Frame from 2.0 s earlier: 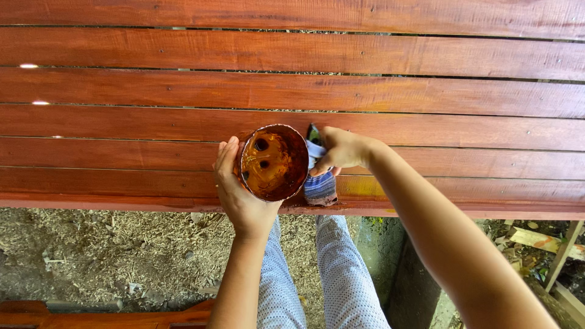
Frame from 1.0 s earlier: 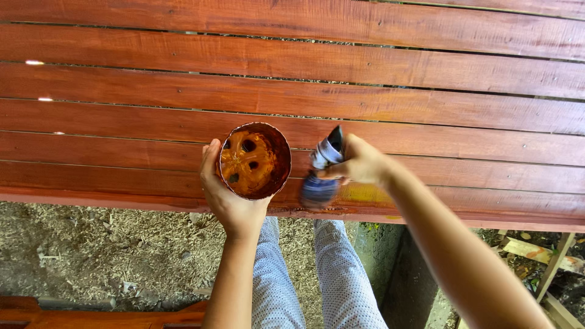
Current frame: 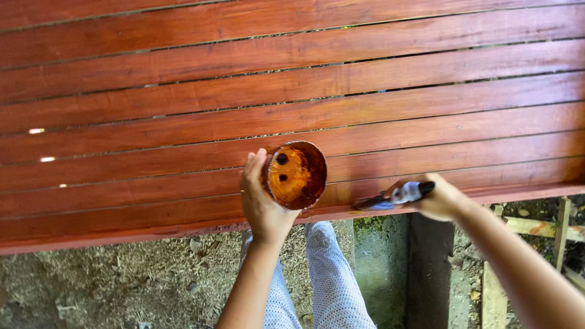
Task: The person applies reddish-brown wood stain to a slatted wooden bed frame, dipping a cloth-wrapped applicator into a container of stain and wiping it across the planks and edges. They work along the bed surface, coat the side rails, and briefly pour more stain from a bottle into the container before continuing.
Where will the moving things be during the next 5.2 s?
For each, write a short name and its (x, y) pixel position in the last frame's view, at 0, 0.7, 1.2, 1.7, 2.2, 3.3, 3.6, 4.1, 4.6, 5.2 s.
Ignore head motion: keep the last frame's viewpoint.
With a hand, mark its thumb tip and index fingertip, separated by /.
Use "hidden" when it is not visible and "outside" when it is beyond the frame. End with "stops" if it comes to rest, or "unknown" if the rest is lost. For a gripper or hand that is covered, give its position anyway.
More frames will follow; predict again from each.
cut plastic stain cup: (295, 175) (337, 189) (391, 224) (504, 313) outside outside outside outside outside outside
cloth-wrapped brush: (395, 196) (421, 216) (448, 272) outside outside hidden outside outside outside outside
left hand: (309, 190)/(260, 157) (344, 211)/(316, 161) (391, 255)/(375, 180) outside/(517, 258) outside unknown
right hand: (398, 202)/(390, 198) (413, 224)/(424, 205) (439, 264)/(456, 258) outside outside unknown

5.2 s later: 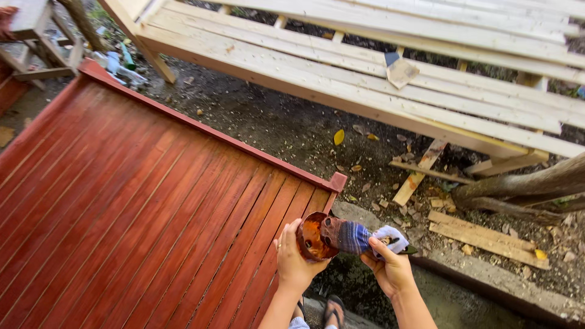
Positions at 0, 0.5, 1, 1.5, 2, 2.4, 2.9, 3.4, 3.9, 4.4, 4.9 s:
cut plastic stain cup: (317, 237) (296, 250) (294, 248) (293, 246) (293, 247) (291, 251) (288, 264) (281, 282) outside outside outside
cloth-wrapped brush: (366, 239) (347, 220) (342, 224) (339, 217) (340, 223) (344, 226) (335, 254) (333, 244) (316, 291) (338, 233) (332, 262)
left hand: (326, 256)/(296, 220) (310, 264)/(280, 237) (309, 261)/(277, 234) (309, 260)/(277, 232) (308, 261)/(275, 234) (308, 264)/(274, 239) (306, 276)/(268, 254) (300, 292)/(260, 275) outside outside outside
right hand: (374, 237)/(378, 235) (345, 230)/(343, 216) (345, 232)/(338, 222) (344, 226)/(336, 219) (340, 235)/(335, 224) (341, 228)/(340, 228) (340, 260)/(333, 253) (337, 256)/(328, 246) (311, 298)/(313, 296) (331, 232)/(337, 234) (328, 266)/(328, 263)

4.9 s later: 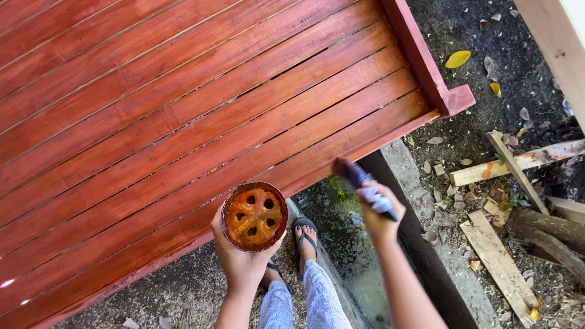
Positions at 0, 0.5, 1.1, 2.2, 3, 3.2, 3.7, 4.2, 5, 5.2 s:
cut plastic stain cup: (254, 217) (244, 226) (168, 297) (202, 282) (206, 269) (204, 271) (196, 277) outside outside outside
cloth-wrapped brush: (366, 188) (398, 157) (229, 257) (266, 236) (335, 198) (317, 207) (346, 192) (206, 273) outside outside
left hand: (282, 233)/(230, 206) (274, 237)/(217, 216) (205, 297)/(142, 298) (235, 286)/(174, 282) (241, 272)/(179, 269) (241, 273)/(179, 273) (233, 277)/(168, 281) outside outside outside
right hand: (356, 189)/(360, 186) (389, 152)/(397, 148) (230, 264)/(220, 252) (274, 250)/(263, 245) (336, 209)/(325, 197) (317, 215)/(307, 203) (351, 202)/(336, 190) (210, 282)/(190, 273) outside unknown

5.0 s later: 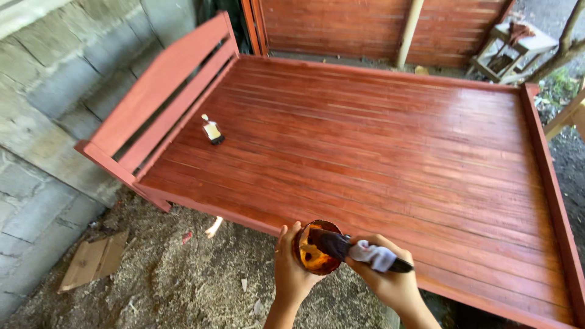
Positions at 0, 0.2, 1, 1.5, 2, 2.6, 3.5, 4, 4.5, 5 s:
cut plastic stain cup: (319, 248) (319, 237) (318, 170) (316, 141) (317, 124) (315, 138) (336, 221) (348, 272) (351, 290) (348, 290)
cloth-wrapped brush: (361, 251) (339, 236) (341, 168) (331, 144) (335, 131) (333, 140) (396, 201) (410, 241) (408, 259) (385, 252)
left hand: (331, 266)/(297, 226) (332, 257)/(298, 213) (321, 190)/(315, 139) (315, 160)/(323, 109) (314, 141)/(330, 92) (310, 154)/(327, 106) (352, 242)/(320, 209) (365, 278)/(328, 263) (369, 294)/(332, 281) (366, 292)/(330, 284)
right hand: (348, 261)/(353, 245) (328, 243)/(332, 226) (337, 178)/(331, 154) (330, 151)/(325, 129) (336, 138)/(330, 118) (339, 148)/(324, 132) (399, 203)/(399, 191) (406, 247)/(404, 237) (410, 269)/(402, 262) (388, 260)/(379, 255)

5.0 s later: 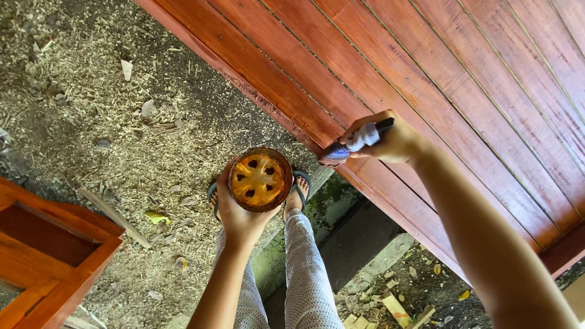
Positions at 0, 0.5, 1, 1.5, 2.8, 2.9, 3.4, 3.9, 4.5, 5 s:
cut plastic stain cup: (261, 179) (273, 181) (261, 178) (246, 177) (236, 167) (228, 162) (224, 149) (230, 140) (217, 133) (229, 131)
cloth-wrapped brush: (356, 142) (377, 160) (412, 211) (307, 86) (284, 70) (313, 100) (315, 75) (315, 94) (319, 95) (324, 118)
left hand: (287, 193)/(234, 159) (300, 197)/(246, 162) (290, 190)/(232, 165) (278, 186)/(216, 168) (270, 170)/(200, 160) (264, 165)/(192, 156) (257, 156)/(190, 145) (263, 149)/(194, 133) (252, 141)/(179, 124) (257, 137)/(185, 113)
right hand: (353, 157)/(345, 141) (375, 172)/(369, 163) (411, 214)/(395, 210) (304, 107)/(299, 93) (281, 90)/(275, 79) (312, 114)/(298, 104) (304, 86)/(302, 70) (308, 103)/(303, 86) (307, 103)/(309, 84) (317, 121)/(317, 109)

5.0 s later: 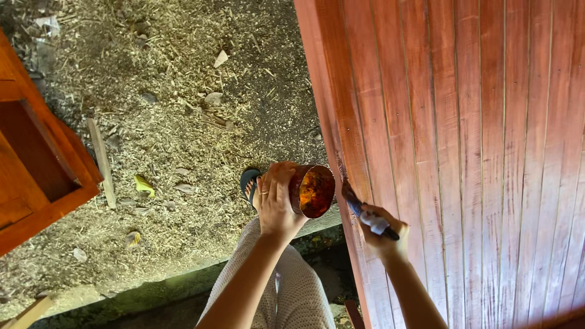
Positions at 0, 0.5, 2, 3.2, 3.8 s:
cut plastic stain cup: (311, 191) (315, 191) outside outside outside
cloth-wrapped brush: (368, 214) (377, 215) outside outside outside
left hand: (322, 204)/(292, 162) (322, 205)/(292, 163) outside outside outside
right hand: (362, 212)/(367, 204) (365, 216)/(373, 205) outside outside outside

